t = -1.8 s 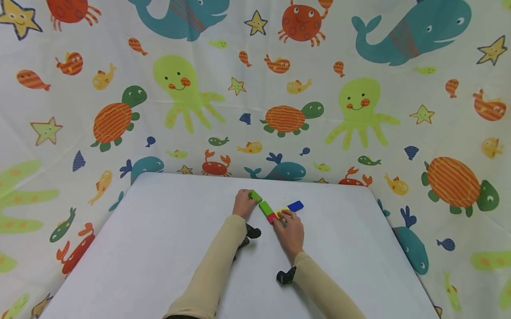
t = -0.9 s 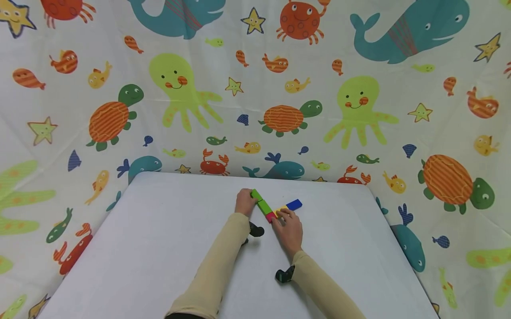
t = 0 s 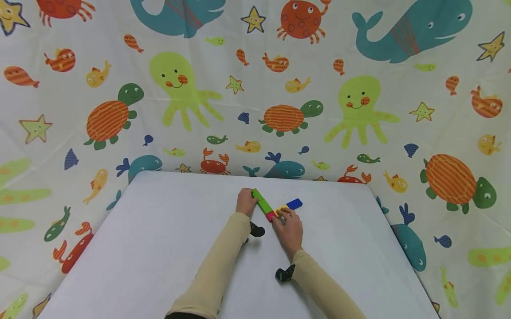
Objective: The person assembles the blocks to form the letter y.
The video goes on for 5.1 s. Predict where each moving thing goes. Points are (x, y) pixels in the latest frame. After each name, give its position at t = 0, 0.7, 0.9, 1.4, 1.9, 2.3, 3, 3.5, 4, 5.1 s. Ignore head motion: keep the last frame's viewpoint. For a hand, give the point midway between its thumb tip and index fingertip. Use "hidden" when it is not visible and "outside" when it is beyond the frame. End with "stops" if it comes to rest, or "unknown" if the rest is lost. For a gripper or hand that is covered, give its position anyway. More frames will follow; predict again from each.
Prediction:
dark brown block: (239, 242) (239, 242) (239, 242) (239, 242) (239, 242) (239, 242) (238, 242) (241, 252) (247, 247) (257, 224)
left hand: (251, 196) (251, 196) (251, 195) (247, 194) (239, 220) (233, 239) (232, 244) (236, 252) (243, 248) (253, 226)

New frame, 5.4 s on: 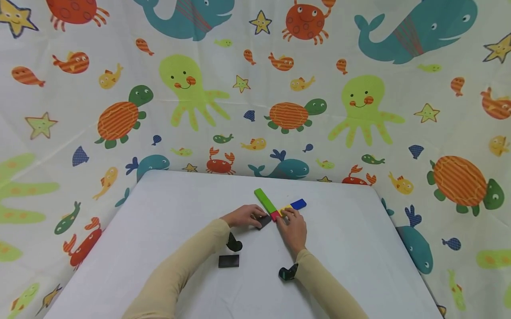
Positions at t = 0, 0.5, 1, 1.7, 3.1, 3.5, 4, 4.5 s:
left hand: (259, 222) (259, 222) (260, 222) (261, 222) (261, 223) (257, 221) (239, 231) (229, 254)

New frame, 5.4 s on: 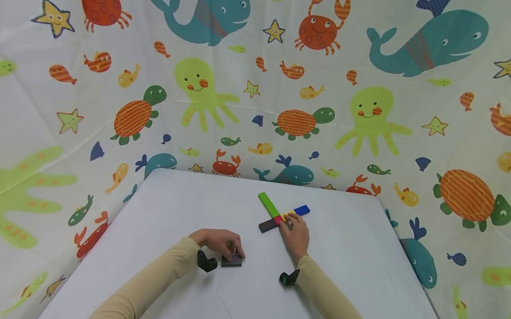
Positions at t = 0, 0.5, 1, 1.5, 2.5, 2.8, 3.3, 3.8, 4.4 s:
dark brown block: (232, 261) (239, 248) (239, 249) (240, 248) (248, 230) (249, 231) (253, 231) stops
left hand: (232, 261) (238, 246) (236, 254) (237, 252) (244, 234) (246, 234) (250, 234) stops

